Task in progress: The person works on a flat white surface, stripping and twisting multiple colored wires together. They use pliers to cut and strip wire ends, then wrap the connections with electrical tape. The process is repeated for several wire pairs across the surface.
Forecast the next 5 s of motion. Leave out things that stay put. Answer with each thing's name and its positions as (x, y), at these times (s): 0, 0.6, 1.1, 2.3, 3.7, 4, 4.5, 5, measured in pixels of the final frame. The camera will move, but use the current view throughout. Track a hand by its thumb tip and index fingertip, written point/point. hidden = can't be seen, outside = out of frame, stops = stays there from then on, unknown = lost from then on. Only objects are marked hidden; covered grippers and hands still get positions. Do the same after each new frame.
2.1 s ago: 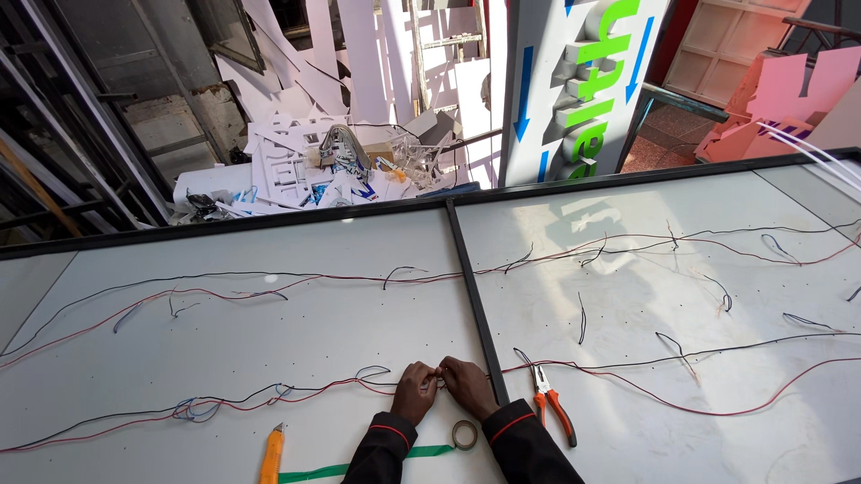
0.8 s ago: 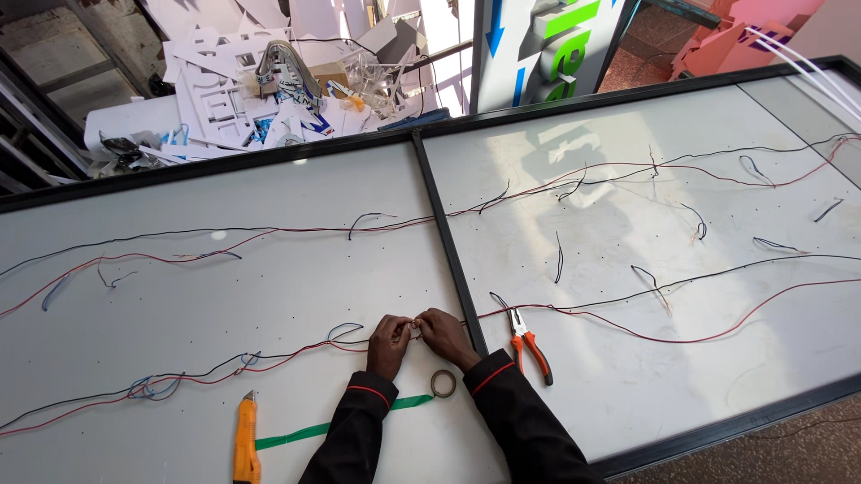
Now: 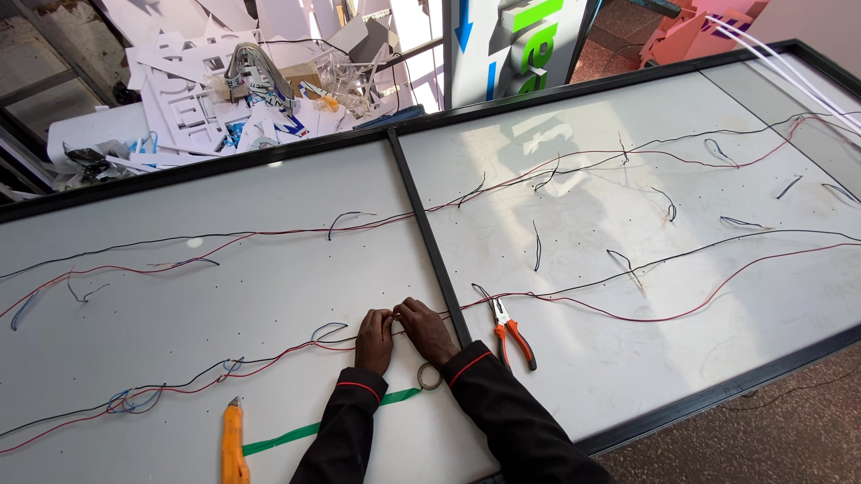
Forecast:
orange-handled pliers: (506, 327) (506, 327) (506, 327) (506, 327) (507, 322) (515, 317) (558, 327) (579, 324)
long red wire: (398, 331) (400, 332) (399, 332) (396, 334) (418, 315) (418, 315) (418, 315) (495, 296)
long black wire: (394, 317) (397, 322) (399, 321) (393, 326) (410, 312) (410, 312) (410, 312) (492, 292)
short dark lead wire pair: (396, 317) (398, 324) (399, 321) (401, 330) (439, 316) stops
short dark lead wire pair: (482, 292) (482, 292) (482, 292) (482, 292) (482, 292) (482, 292) (482, 292) (496, 302)
left hand: (391, 313)/(392, 315) (395, 320)/(394, 321) (395, 316)/(393, 318) (395, 343)/(381, 317) (389, 339)/(381, 318) (393, 317)/(382, 297) (394, 347)/(383, 330) (496, 293)/(498, 289)
right hand: (399, 314)/(397, 316) (398, 314)/(401, 319) (400, 313)/(401, 313) (403, 325)/(397, 323) (505, 348)/(509, 334) (519, 335)/(522, 330) (557, 346)/(558, 338) (568, 331)/(560, 331)

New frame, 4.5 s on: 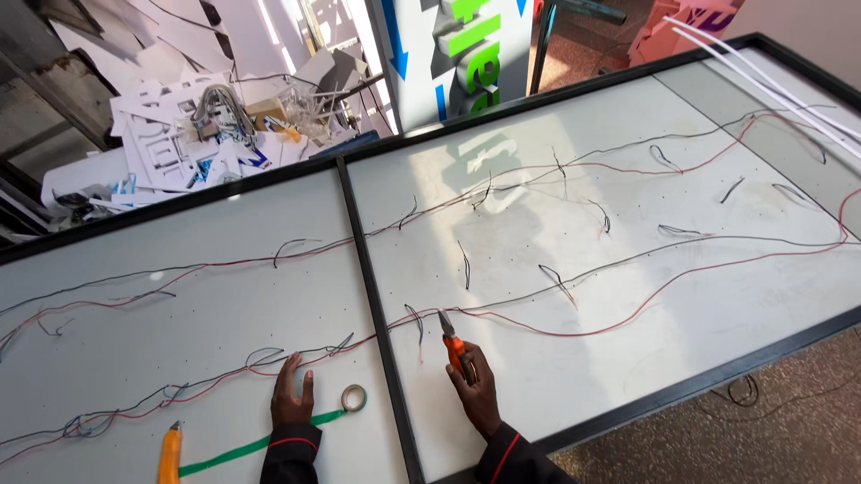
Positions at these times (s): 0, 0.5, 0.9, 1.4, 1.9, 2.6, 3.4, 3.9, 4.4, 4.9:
orange-handled pliers: (455, 347) (484, 343) (513, 339) (464, 384) (464, 384) (464, 384) (464, 384) (455, 373) (460, 364) (451, 349)
long red wire: (347, 348) (412, 317) (442, 319) (434, 316) (433, 312) (439, 316) (426, 319) (390, 321) stops
long black wire: (330, 347) (412, 313) (444, 317) (438, 316) (444, 313) (446, 321) (432, 303) (397, 311) (417, 309) (417, 309)
left hand: (308, 369)/(300, 353) (411, 314)/(413, 310) (439, 320)/(439, 318) (433, 315)/(430, 317) (439, 313)/(430, 318) (440, 316)/(430, 327) (431, 321)/(431, 305) (378, 304)/(382, 300) (412, 323)/(401, 322) (413, 318)/(412, 320)
right hand: (449, 365)/(453, 358) (470, 350)/(466, 350) (501, 345)/(498, 347) (506, 327)/(506, 307) (499, 299)/(501, 275) (637, 245)/(641, 256) (657, 319)/(706, 319) (446, 376)/(449, 375) (464, 381)/(478, 386) (453, 370)/(444, 361)

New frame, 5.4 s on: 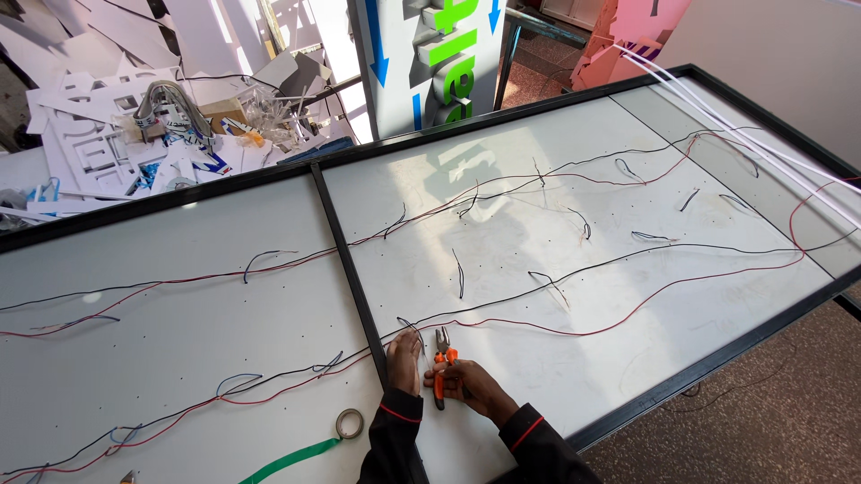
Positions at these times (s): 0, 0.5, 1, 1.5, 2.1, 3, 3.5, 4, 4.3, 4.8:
orange-handled pliers: (443, 359) (442, 356) (437, 353) (452, 368) (444, 355) (426, 340) (414, 328) (409, 308) (408, 306) (426, 325)
long red wire: (421, 328) (417, 323) (410, 325) (408, 326) (416, 327) (412, 327) (395, 325) (399, 307) (409, 303) (430, 314)
left hand: (411, 331)/(411, 329) (398, 325)/(400, 328) (405, 326)/(404, 330) (405, 328)/(412, 326) (403, 330)/(401, 329) (404, 330)/(406, 331) (405, 324)/(405, 327) (397, 311)/(399, 324) (397, 313)/(397, 321) (409, 323)/(409, 330)
right hand: (441, 372)/(432, 369) (444, 373)/(433, 372) (436, 367)/(429, 369) (439, 382)/(443, 382) (436, 372)/(440, 374) (423, 352)/(434, 360) (420, 343)/(429, 339) (420, 313)/(426, 307) (419, 312)/(425, 307) (434, 333)/(441, 328)

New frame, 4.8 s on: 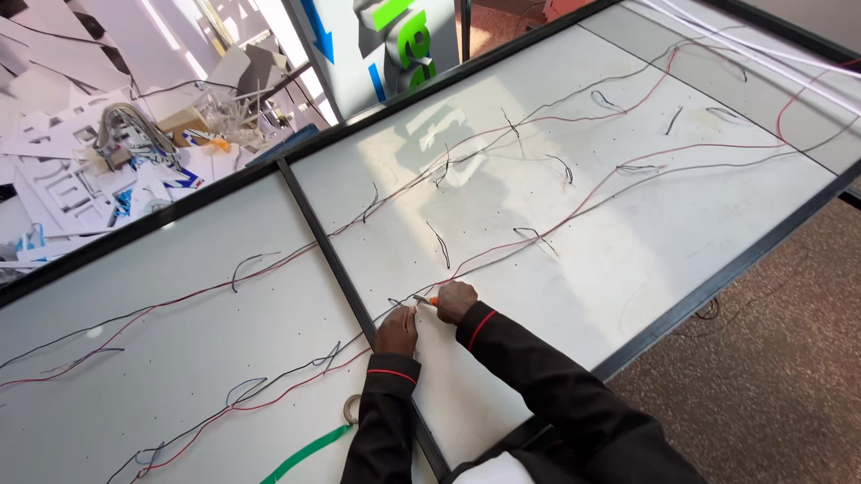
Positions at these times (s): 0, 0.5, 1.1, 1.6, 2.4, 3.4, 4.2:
orange-handled pliers: (432, 301) (435, 307) (416, 296) (416, 296) (414, 296) (414, 280) (512, 305)
long black wire: (414, 296) (418, 296) (409, 299) (404, 299) (412, 295) (412, 294) (437, 299)
short dark lead wire pair: (398, 302) (398, 302) hidden hidden hidden hidden (427, 317)
right hand: (441, 308)/(448, 302) (438, 323)/(448, 318) (422, 307)/(430, 305) (425, 299)/(431, 298) (424, 298)/(430, 299) (420, 287)/(430, 279) (444, 306)/(440, 303)

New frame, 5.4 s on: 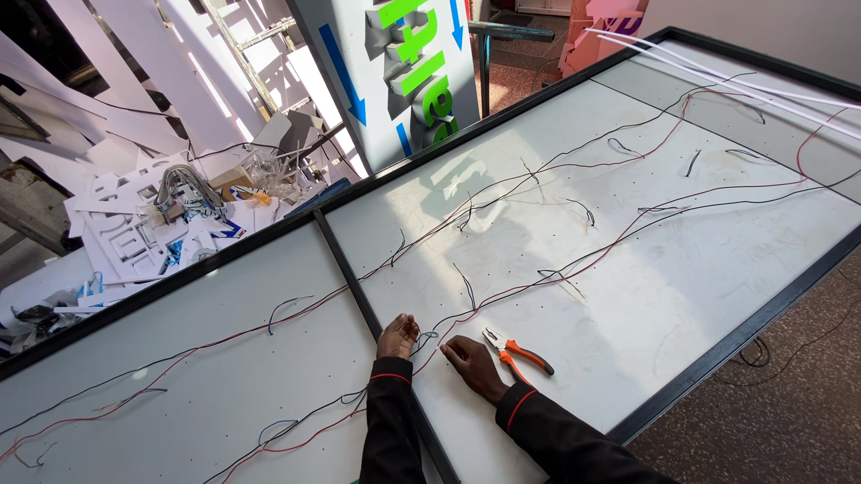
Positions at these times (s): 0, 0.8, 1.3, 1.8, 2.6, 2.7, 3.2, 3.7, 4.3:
left hand: (407, 311)/(404, 313) (426, 321)/(422, 314) (420, 311)/(415, 302) (416, 312)/(418, 310) (429, 341)/(431, 342) stops
right hand: (440, 346)/(446, 357) (456, 346)/(446, 329) (445, 359)/(448, 359) (449, 343)/(443, 338) (440, 336)/(440, 333) (439, 342)/(436, 338) (441, 339)/(443, 340) (443, 342)/(442, 341) (443, 329)/(441, 333)

